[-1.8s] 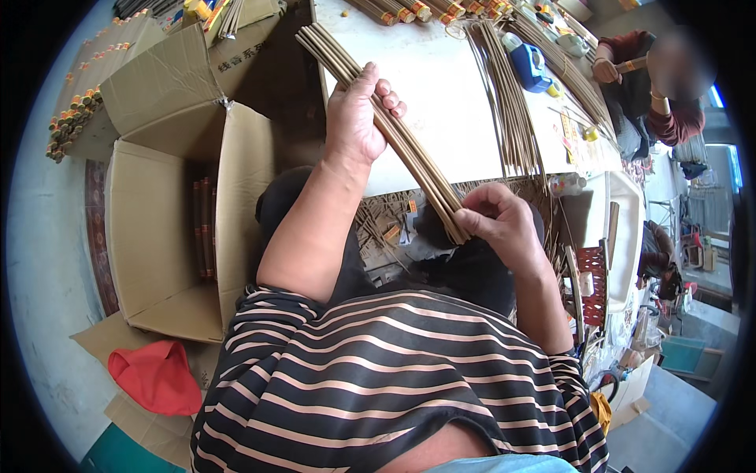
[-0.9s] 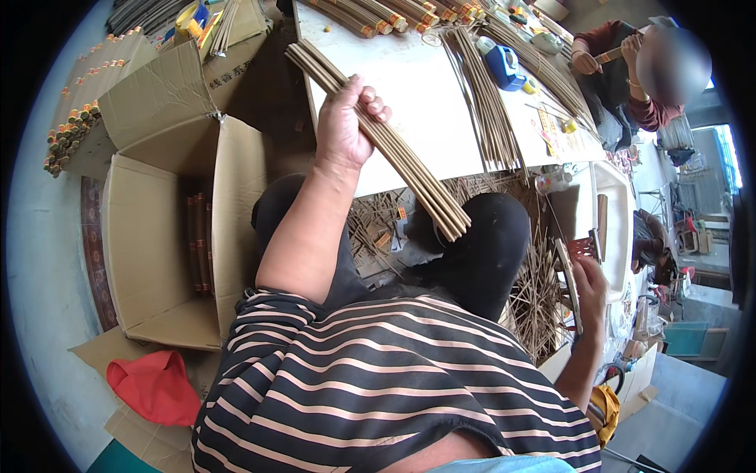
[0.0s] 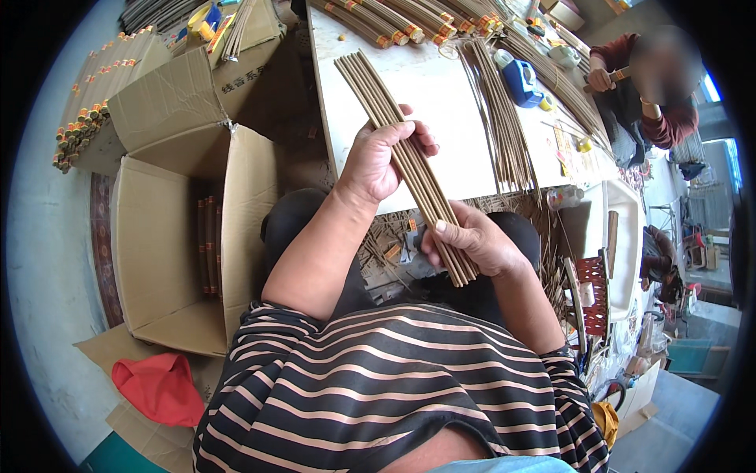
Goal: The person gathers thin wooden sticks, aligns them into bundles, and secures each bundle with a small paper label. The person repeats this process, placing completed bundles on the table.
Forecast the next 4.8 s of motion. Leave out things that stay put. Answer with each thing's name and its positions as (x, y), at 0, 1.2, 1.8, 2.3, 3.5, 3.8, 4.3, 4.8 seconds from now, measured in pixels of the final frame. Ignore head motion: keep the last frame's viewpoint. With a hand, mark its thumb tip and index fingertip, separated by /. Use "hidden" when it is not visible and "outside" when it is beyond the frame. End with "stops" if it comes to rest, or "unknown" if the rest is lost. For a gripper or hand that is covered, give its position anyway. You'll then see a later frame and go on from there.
bundle of thin wooden sticks: (409, 161) (404, 151) (399, 150) (397, 148) (391, 147) (394, 148) (386, 145) (401, 154)
left hand: (408, 127)/(413, 109) (405, 120)/(407, 106) (388, 106)/(388, 98) (391, 110)/(391, 98) (385, 105)/(386, 99) (385, 105)/(386, 100) (364, 96)/(365, 96) (384, 107)/(383, 101)
right hand: (436, 224)/(426, 222) (451, 213)/(455, 211) (584, 311)/(585, 312) (455, 218)/(457, 208) (468, 225)/(472, 216) (466, 228)/(469, 219) (567, 282)/(567, 277) (553, 267)/(554, 260)

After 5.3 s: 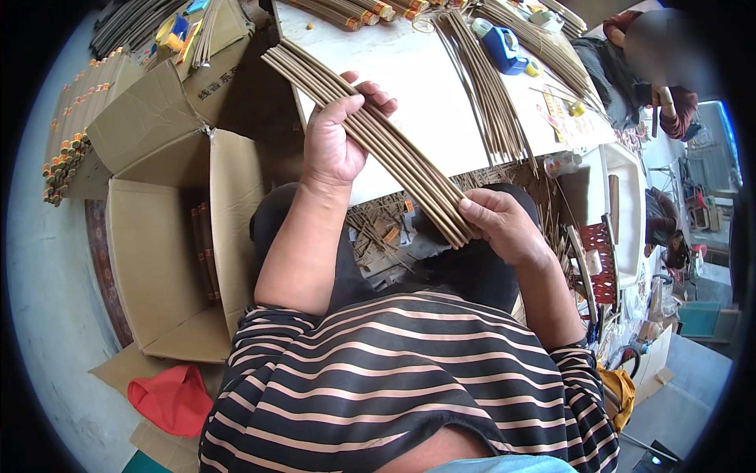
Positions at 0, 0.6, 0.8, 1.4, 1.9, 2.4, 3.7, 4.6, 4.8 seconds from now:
bundle of thin wooden sticks: (378, 140) (383, 140) (379, 139) (372, 128) (371, 126) (365, 118) (370, 121) stops
left hand: (356, 99)/(353, 77) (362, 104)/(359, 83) (365, 107)/(360, 84) (354, 101)/(356, 69) (352, 101)/(356, 63) (349, 104)/(361, 64) (347, 98)/(368, 74) (342, 83)/(356, 74) (343, 86)/(357, 78)
right hand: (464, 199)/(449, 211) (467, 193)/(459, 208) (456, 190)/(447, 198) (437, 165)/(428, 178) (439, 164)/(426, 173) (424, 171)/(409, 171) (425, 173)/(415, 170) (429, 175)/(424, 169) (420, 173)/(412, 164)

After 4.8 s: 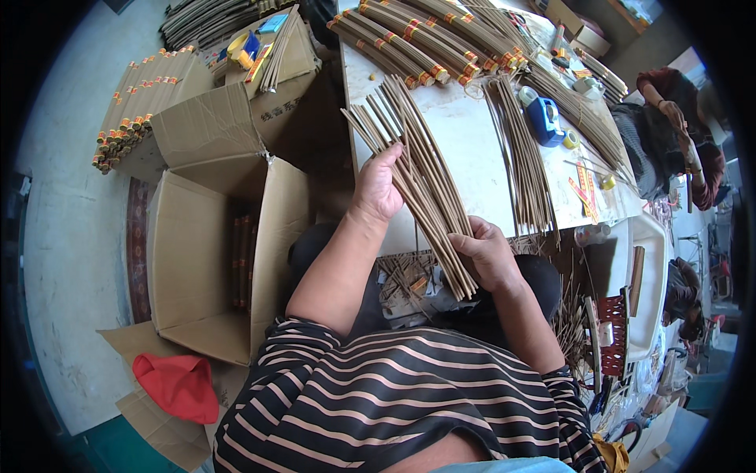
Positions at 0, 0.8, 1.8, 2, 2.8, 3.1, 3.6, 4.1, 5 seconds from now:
bundle of thin wooden sticks: (418, 183) (407, 179) (427, 177) (429, 177) (427, 171) (450, 171) (428, 172) (423, 175) (424, 179)
left hand: (395, 144)/(409, 138) (385, 144)/(393, 139) (411, 152)/(408, 159) (407, 150)/(406, 156) (412, 156)/(410, 162) (415, 159)/(418, 161) (401, 138)/(413, 145) (405, 147)/(403, 149) (404, 150)/(406, 152)
right hand: (451, 236)/(445, 226) (434, 220)/(429, 214) (452, 228)/(451, 221) (454, 231)/(454, 226) (453, 235)/(454, 231) (478, 228)/(478, 225) (466, 241)/(466, 236) (462, 239)/(459, 237) (469, 236)/(463, 239)

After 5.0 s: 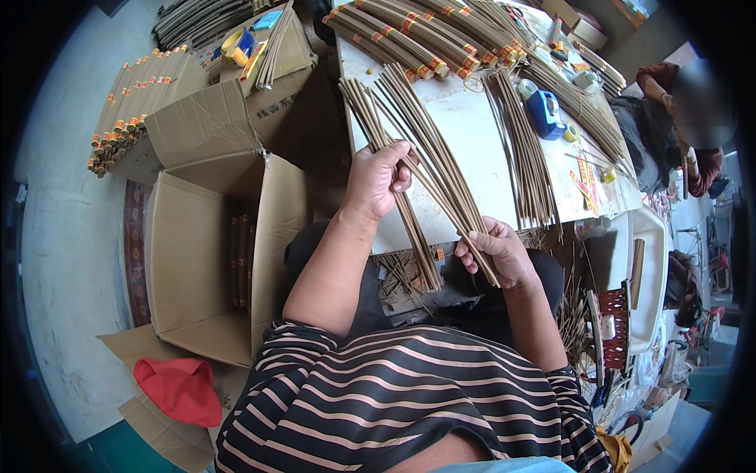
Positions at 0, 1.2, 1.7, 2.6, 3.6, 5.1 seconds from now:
bundle of thin wooden sticks: (425, 174) (408, 180) (409, 181) (370, 105) (435, 112) (417, 169)
left hand: (404, 144)/(407, 147) (383, 127)/(395, 134) (386, 141)/(396, 133) (380, 49)/(376, 44) (470, 90)/(457, 87) (429, 129)/(425, 150)
right hand: (472, 231)/(466, 234) (448, 234)/(440, 243) (458, 223)/(446, 238) (530, 223)/(517, 226) (489, 238)/(498, 207) (430, 252)/(440, 255)

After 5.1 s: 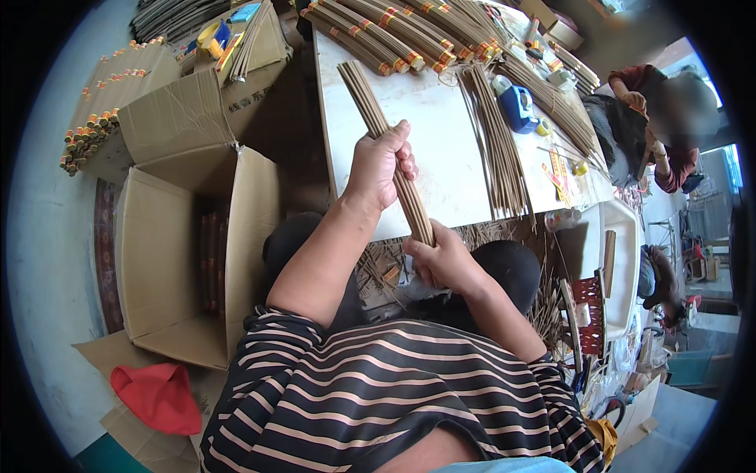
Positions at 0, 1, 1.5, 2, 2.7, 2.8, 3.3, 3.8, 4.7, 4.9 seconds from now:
bundle of thin wooden sticks: (392, 160) (408, 176) (388, 169) (390, 170) (397, 171) (400, 168) (394, 155) (387, 54) (398, 133) (405, 173)
small handful of wooden sticks: hidden hidden (502, 138) (502, 134) (508, 128) (458, 129) (408, 149) hidden hidden hidden
left hand: (405, 120)/(401, 141) (406, 127)/(400, 153) (381, 117)/(375, 141) (390, 122)/(383, 141) (397, 126)/(405, 139) (406, 127)/(417, 137) (400, 124)/(406, 129) (438, 78)/(430, 68) (424, 110)/(409, 111) (397, 114)/(398, 119)
right hand: (406, 243)/(415, 246) (418, 251)/(426, 258) (508, 175)/(521, 179) (510, 176)/(518, 176) (517, 185)/(513, 201) (487, 202)/(485, 216) (439, 218)/(443, 205) (490, 162)/(474, 159) (399, 212)/(387, 185) (404, 234)/(391, 237)

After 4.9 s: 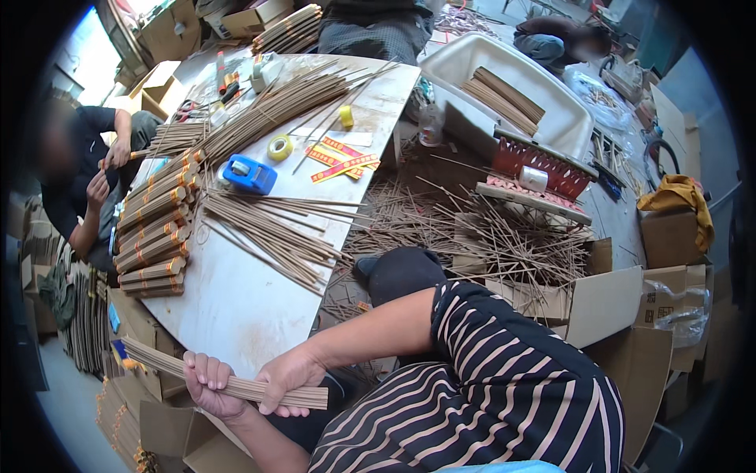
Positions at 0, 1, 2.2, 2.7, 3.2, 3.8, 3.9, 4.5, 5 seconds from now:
bundle of thin wooden sticks: (227, 382) (226, 362) (218, 347) (218, 351) (224, 351) (214, 348) (221, 353) (210, 357) (221, 355)
left hand: (185, 367)/(189, 366) (170, 334)/(179, 340) (178, 314)/(184, 326) (178, 319)/(181, 325) (186, 322)/(192, 331) (190, 320)/(196, 332) (182, 326)/(191, 334) (192, 332)/(209, 340) (190, 332)/(204, 337)
right hand: (265, 411)/(270, 411) (267, 389)/(265, 380) (267, 376)/(270, 366) (270, 381)/(273, 371) (273, 373)/(277, 364) (273, 369)/(276, 358) (272, 376)/(276, 365) (258, 355)/(262, 346) (268, 346)/(272, 340)

